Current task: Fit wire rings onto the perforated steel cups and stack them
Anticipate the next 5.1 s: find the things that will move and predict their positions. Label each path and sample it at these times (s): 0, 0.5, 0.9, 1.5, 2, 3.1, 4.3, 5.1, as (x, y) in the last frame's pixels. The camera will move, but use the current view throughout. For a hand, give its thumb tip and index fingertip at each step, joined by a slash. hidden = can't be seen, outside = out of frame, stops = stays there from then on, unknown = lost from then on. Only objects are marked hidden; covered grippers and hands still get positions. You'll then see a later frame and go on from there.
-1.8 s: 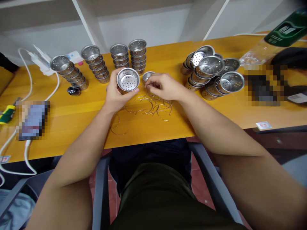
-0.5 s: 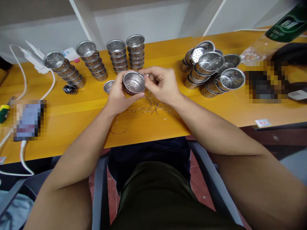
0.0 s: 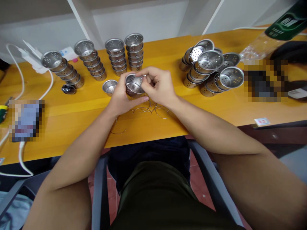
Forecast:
perforated steel cup: (135, 86) (130, 85) (130, 85) (130, 84) (128, 82) (130, 83) (246, 17) (220, 46)
thin curved wire ring: (138, 79) (136, 85) (136, 85) (135, 86) (134, 82) (132, 87) hidden hidden
left hand: (145, 105)/(136, 74) (140, 97)/(134, 77) (142, 98)/(132, 76) (143, 98)/(132, 77) (141, 93)/(127, 72) (139, 97)/(128, 72) (137, 92)/(131, 73) (137, 92)/(131, 74)
right hand: (136, 81)/(134, 79) (137, 89)/(138, 88) (135, 91)/(138, 88) (133, 93)/(138, 90) (138, 90)/(134, 84) (138, 94)/(131, 90) (225, 36)/(243, 28) (205, 56)/(214, 49)

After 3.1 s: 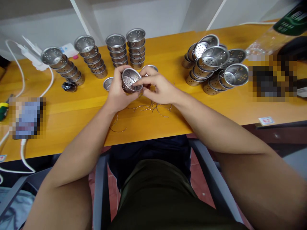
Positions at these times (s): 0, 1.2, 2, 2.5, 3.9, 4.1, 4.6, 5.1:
perforated steel cup: (131, 80) (254, 10) (224, 42) stops
perforated steel cup: (150, 71) (150, 71) (150, 71) (150, 71) (130, 78) (131, 78) stops
left hand: (140, 95)/(129, 69) (138, 90)/(132, 70) (138, 89)/(133, 71) (136, 88)/(133, 72) (141, 93)/(126, 63) stops
right hand: (139, 92)/(133, 88) (230, 32)/(250, 23) (209, 53)/(218, 46) (215, 11)/(202, 3) (147, 89)/(143, 90) (145, 87)/(143, 91) (151, 89)/(148, 91) (154, 94)/(152, 93)

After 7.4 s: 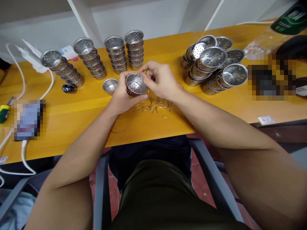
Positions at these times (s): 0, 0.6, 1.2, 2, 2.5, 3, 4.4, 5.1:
perforated steel cup: (136, 85) (137, 86) (132, 85) (132, 84) (132, 84) (129, 81) (244, 16) (234, 27)
thin curved wire ring: (141, 75) (140, 79) (137, 86) (138, 86) (138, 86) (135, 82) hidden hidden
left hand: (145, 103)/(134, 75) (146, 104)/(137, 75) (145, 98)/(133, 76) (143, 100)/(133, 75) (144, 98)/(133, 75) (141, 91)/(128, 70) (111, 75)/(101, 61) (113, 73)/(106, 70)
right hand: (135, 77)/(139, 78) (137, 78)/(135, 80) (138, 96)/(140, 88) (138, 97)/(141, 88) (139, 95)/(140, 87) (143, 92)/(135, 86) (219, 30)/(242, 18) unknown

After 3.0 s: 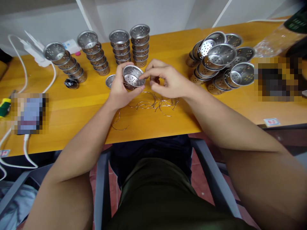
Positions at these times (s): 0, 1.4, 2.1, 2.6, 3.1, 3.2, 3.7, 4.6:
perforated steel cup: (133, 77) (256, 12) (245, 23) (238, 31) (240, 30) stops
perforated steel cup: (110, 81) (110, 81) (110, 81) (110, 81) (118, 71) (120, 67) (125, 69) (130, 73)
thin curved wire ring: hidden hidden hidden hidden hidden (148, 94) (145, 96) (150, 72)
left hand: (145, 88)/(132, 65) (115, 70)/(105, 56) (117, 68)/(110, 66) (121, 77)/(109, 66) (125, 92)/(113, 67) (129, 87)/(115, 61) (137, 86)/(126, 62) (140, 87)/(126, 64)
right hand: (147, 89)/(139, 83) (229, 26)/(254, 14) unknown

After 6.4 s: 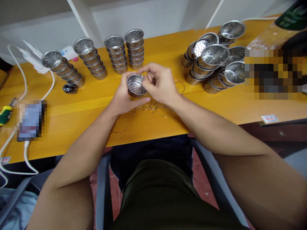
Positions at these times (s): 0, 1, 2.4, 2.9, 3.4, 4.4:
perforated steel cup: (137, 86) (134, 87) (130, 82) (135, 83) outside (242, 16)
thin curved wire ring: (140, 76) (139, 89) (133, 85) hidden hidden hidden
left hand: (147, 107)/(137, 75) (144, 102)/(137, 78) (143, 96)/(130, 70) (144, 102)/(133, 69) (139, 94)/(130, 68) (138, 96)/(135, 77)
right hand: (135, 81)/(138, 80) (137, 100)/(142, 90) (141, 93)/(133, 88) (133, 100)/(128, 70) (230, 22)/outside (144, 46)/(147, 1)

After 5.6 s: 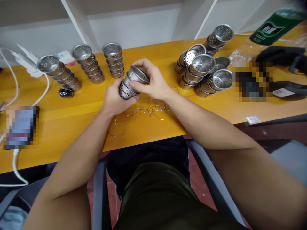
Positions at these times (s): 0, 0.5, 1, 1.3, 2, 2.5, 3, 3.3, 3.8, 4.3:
stack of perforated steel cups: (132, 82) (120, 83) (120, 84) (119, 83) (131, 87) (133, 88) (133, 93) (135, 92) (135, 91) (114, 81)
short stack of perforated steel cups: hidden (146, 68) (143, 78) (141, 77) hidden hidden hidden hidden hidden (139, 84)
left hand: (138, 98)/(128, 86) (134, 87)/(117, 70) (130, 92)/(118, 78) (130, 90)/(118, 77) (140, 99)/(127, 78) (146, 100)/(134, 83) (146, 108)/(136, 96) (144, 112)/(136, 85) (145, 110)/(136, 90) (126, 86)/(113, 78)
right hand: (127, 84)/(126, 67) (134, 75)/(143, 62) (133, 86)/(142, 73) (132, 86)/(141, 73) (122, 99)/(122, 76) (127, 97)/(126, 80) (126, 99)/(127, 87) (128, 103)/(127, 87) (129, 99)/(126, 84) (146, 75)/(152, 52)

